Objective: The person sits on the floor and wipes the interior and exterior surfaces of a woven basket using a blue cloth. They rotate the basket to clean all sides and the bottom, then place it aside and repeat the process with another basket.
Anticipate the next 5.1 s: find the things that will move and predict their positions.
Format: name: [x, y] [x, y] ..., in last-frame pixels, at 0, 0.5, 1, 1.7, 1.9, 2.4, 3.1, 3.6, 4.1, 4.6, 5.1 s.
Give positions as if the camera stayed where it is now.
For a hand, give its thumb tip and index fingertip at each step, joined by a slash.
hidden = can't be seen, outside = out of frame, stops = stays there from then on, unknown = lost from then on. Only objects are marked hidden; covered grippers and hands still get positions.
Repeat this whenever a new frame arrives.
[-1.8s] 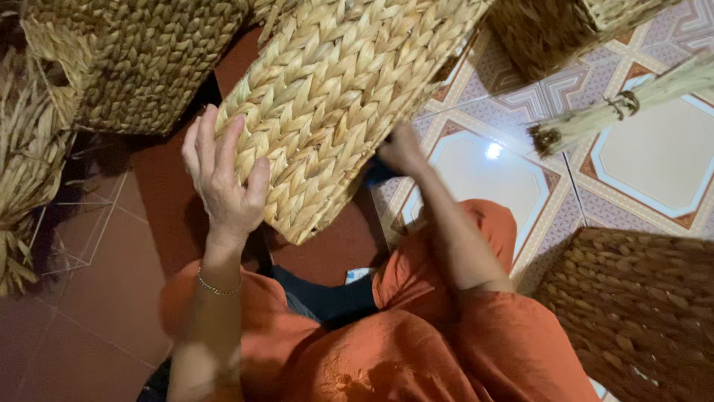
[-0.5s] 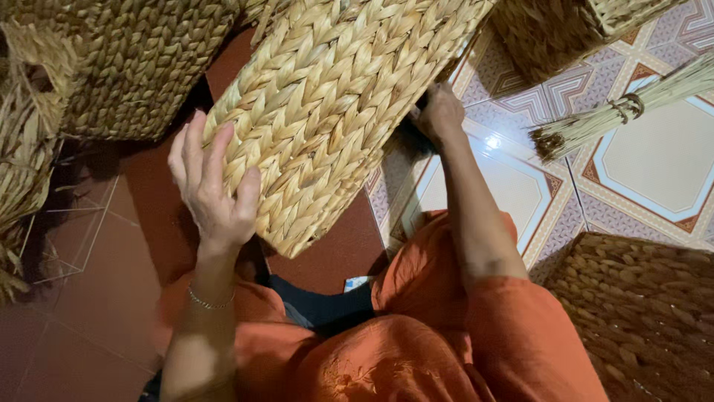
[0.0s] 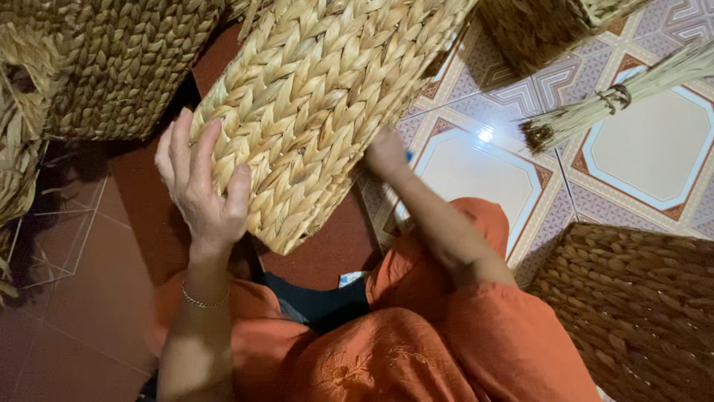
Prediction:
blue cloth: [407, 156] [378, 183] [442, 135] [377, 161] [417, 95] [349, 214] [438, 27] [343, 168] [441, 14] [308, 151] outside
shallow woven basket: [324, 106] [319, 110] [323, 107] [329, 101] [325, 99] [331, 100] [324, 103] [331, 98] [333, 104] [312, 98] [297, 115]
left hand: [244, 169]/[215, 127] [239, 178]/[210, 135] [244, 169]/[219, 126] [242, 178]/[213, 137] [240, 172]/[212, 128] [244, 173]/[216, 133] [242, 174]/[215, 135] [245, 175]/[219, 138] [246, 177]/[224, 140] [208, 179]/[168, 146] [203, 178]/[172, 148]
right hand: [373, 140]/[371, 128] [357, 155]/[357, 141] [396, 115]/[410, 101] [373, 135]/[392, 119] [403, 108]/[420, 80] [338, 207]/[349, 193] [430, 55]/[457, 20] [347, 200]/[350, 172] [439, 33]/[459, 11] [322, 185]/[315, 152] outside

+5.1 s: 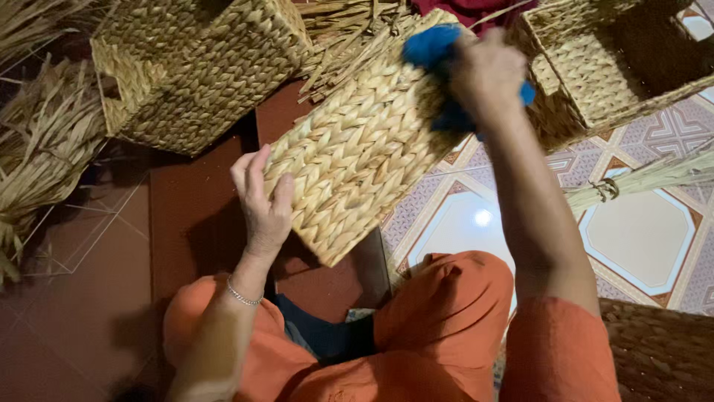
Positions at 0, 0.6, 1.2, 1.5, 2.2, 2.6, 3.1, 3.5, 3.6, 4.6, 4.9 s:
blue cloth: [437, 54] [275, 196] [431, 37] [300, 180] [485, 50] [490, 81] [506, 71] [446, 151] [471, 165] [488, 193] [492, 198]
shallow woven basket: [368, 143] [388, 129] [375, 146] [396, 125] [379, 136] [385, 135] [383, 137] [387, 137] [396, 140] [372, 157] [364, 158]
left hand: [286, 176]/[268, 148] [241, 174]/[243, 152] [251, 169]/[263, 162] [253, 165]/[266, 159] [256, 164]/[269, 158] [255, 164]/[268, 157] [257, 160]/[269, 154] [262, 156]/[264, 147] [309, 175]/[284, 141] [354, 232]/[360, 186] [352, 212]/[357, 161]
right hand: [451, 61]/[460, 41] [298, 217]/[295, 197] [426, 53]/[447, 41] [331, 207]/[325, 186] [496, 62]/[517, 49] [487, 108]/[502, 91] [509, 83]/[532, 69] [454, 167]/[465, 146] [488, 170]/[487, 155] [494, 150]/[489, 147] [496, 158]/[489, 153]

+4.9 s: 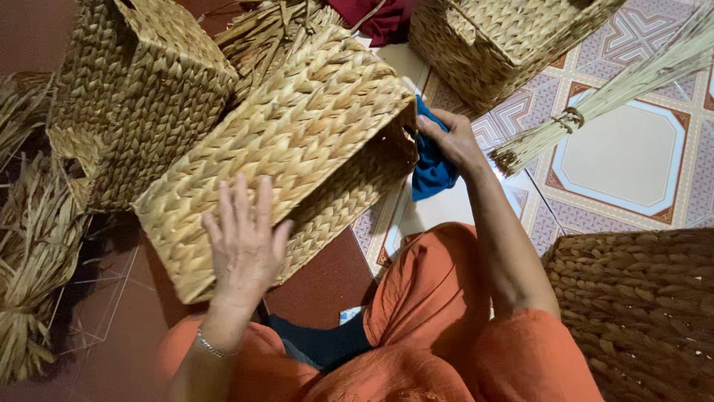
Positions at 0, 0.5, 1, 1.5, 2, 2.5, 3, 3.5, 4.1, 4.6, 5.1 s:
blue cloth: [432, 162] [346, 163] [235, 257] [258, 216] [204, 264] [157, 248] [276, 232] [88, 284] [244, 215] [203, 228] [159, 258]
shallow woven basket: [284, 168] [210, 198] [174, 249] [163, 268] [150, 297] [146, 300] [146, 298] [143, 303] [144, 299] [142, 302] [144, 289]
left hand: [284, 226]/[261, 178] [128, 261]/[134, 217] [157, 312]/[98, 278] [141, 308]/[86, 292] [145, 341]/[105, 318] [142, 334]/[106, 316] [134, 343]/[105, 317] [132, 334]/[101, 316] [131, 331]/[99, 317] [135, 331]/[107, 314] [141, 330]/[104, 312]
right hand: [420, 121]/[417, 117] [344, 172]/[350, 154] [253, 281]/[247, 249] [270, 228]/[271, 202] [236, 282]/[215, 260] [200, 270]/[178, 241] [289, 249]/[287, 227] [143, 298]/[100, 275] [254, 233]/[251, 203] [232, 245]/[216, 223] [214, 284]/[190, 259]

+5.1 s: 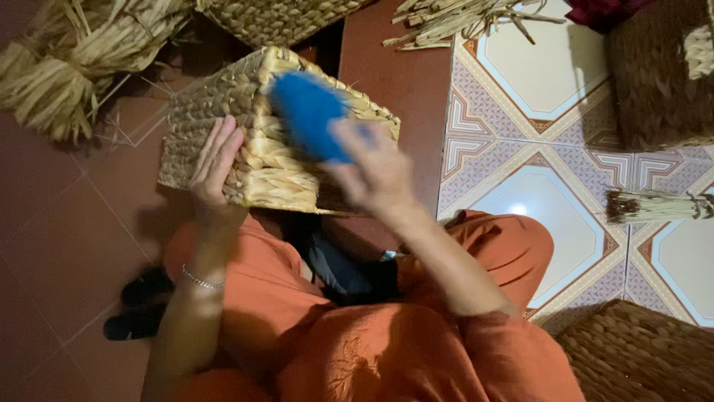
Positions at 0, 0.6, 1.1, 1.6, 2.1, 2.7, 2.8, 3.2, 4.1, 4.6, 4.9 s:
blue cloth: [312, 115] [406, 181] [283, 121] [406, 172] [311, 139] [326, 143] [305, 147] [394, 178] [400, 165] [434, 192] [436, 215]
shallow woven basket: [273, 134] [277, 137] [282, 142] [263, 138] [262, 134] [271, 132] [273, 130] [277, 128] [286, 121] [293, 113] [303, 125]
left hand: [256, 170]/[237, 133] [260, 164]/[243, 130] [256, 176]/[241, 140] [241, 180]/[210, 150] [219, 188]/[224, 159] [214, 183]/[223, 164] [211, 185]/[221, 165] [229, 192]/[220, 160] [295, 155]/[279, 137] [450, 147]/[438, 165] [466, 181]/[452, 148]
right hand: [337, 170]/[343, 134] [406, 201]/[415, 183] [300, 167]/[301, 127] [406, 183]/[416, 165] [330, 167]/[324, 139] [350, 184]/[359, 152] [326, 185]/[327, 150] [397, 202]/[407, 182] [399, 175]/[410, 160] [406, 218]/[446, 185] [429, 201]/[448, 188]

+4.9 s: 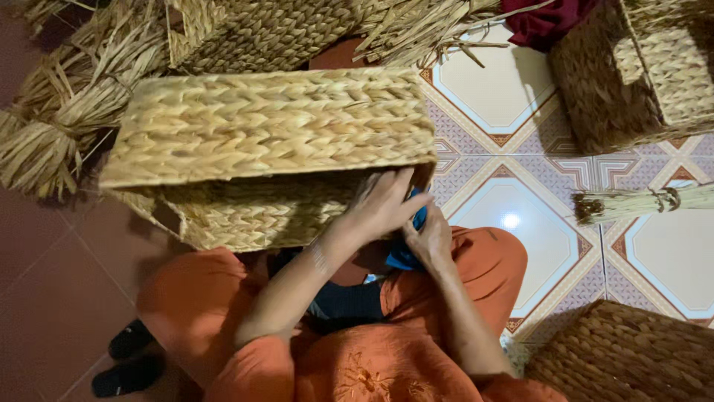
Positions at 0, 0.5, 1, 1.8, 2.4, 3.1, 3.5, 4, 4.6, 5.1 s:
blue cloth: [411, 229] [416, 231] [499, 183] [509, 190] [508, 184] [496, 183] [508, 190] [501, 179] [490, 179] [427, 173]
shallow woven basket: [273, 156] [278, 161] [328, 134] [360, 143] [586, 24] [662, 51] stops
deep woven basket: [257, 31] [257, 31] [257, 31] [257, 31] [257, 31] [257, 31] [257, 31] outside [315, 27] [271, 144]
left hand: [428, 195]/[413, 165] [213, 246]/[140, 233] [201, 128]/[198, 91] [304, 213]/[314, 195] [592, 56]/[581, 61] [586, 107]/[587, 80] [399, 14]/outside outside [243, 69]/[242, 88] [232, 183]/[232, 185]
right hand: [402, 216]/[420, 202] [404, 209]/[419, 206] [487, 157]/[499, 149] [526, 165]/[514, 169] [541, 178]/[526, 167] [527, 172]/[512, 162] [538, 179]/[521, 170] [528, 165]/[504, 167] [515, 165]/[494, 160] [430, 176]/[434, 162]

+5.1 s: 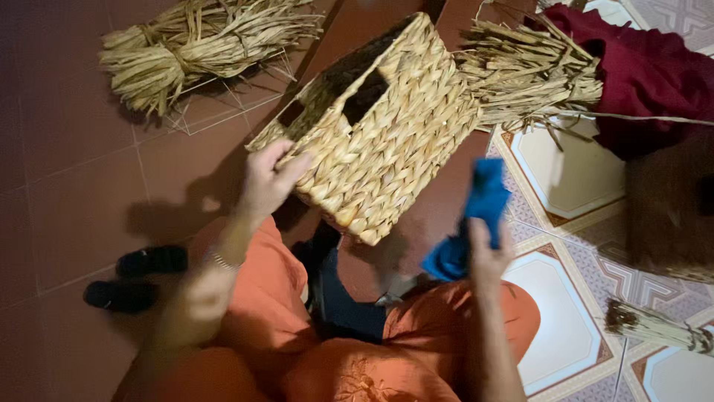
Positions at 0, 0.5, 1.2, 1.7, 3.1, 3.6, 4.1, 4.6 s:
blue cloth: [473, 218] [435, 96] [399, 131] [312, 194] [289, 164] [438, 84] [327, 175] [410, 82]
deep woven basket: [366, 132] [362, 119] [364, 127] [370, 119] [372, 122] [346, 135] [369, 129] [355, 132]
left hand: [305, 158]/[302, 160] [308, 144]/[302, 155] [272, 128]/[264, 152] [264, 122]/[266, 153] [236, 131]/[277, 143] [286, 144]/[287, 160] [280, 139]/[273, 169] [276, 134]/[267, 162]
right hand: [476, 221]/[483, 211] [440, 121]/[453, 96] [422, 161]/[419, 126] [338, 240]/[326, 205] [317, 216]/[304, 175] [437, 96]/[457, 75] [367, 189]/[345, 170] [404, 119]/[419, 93]

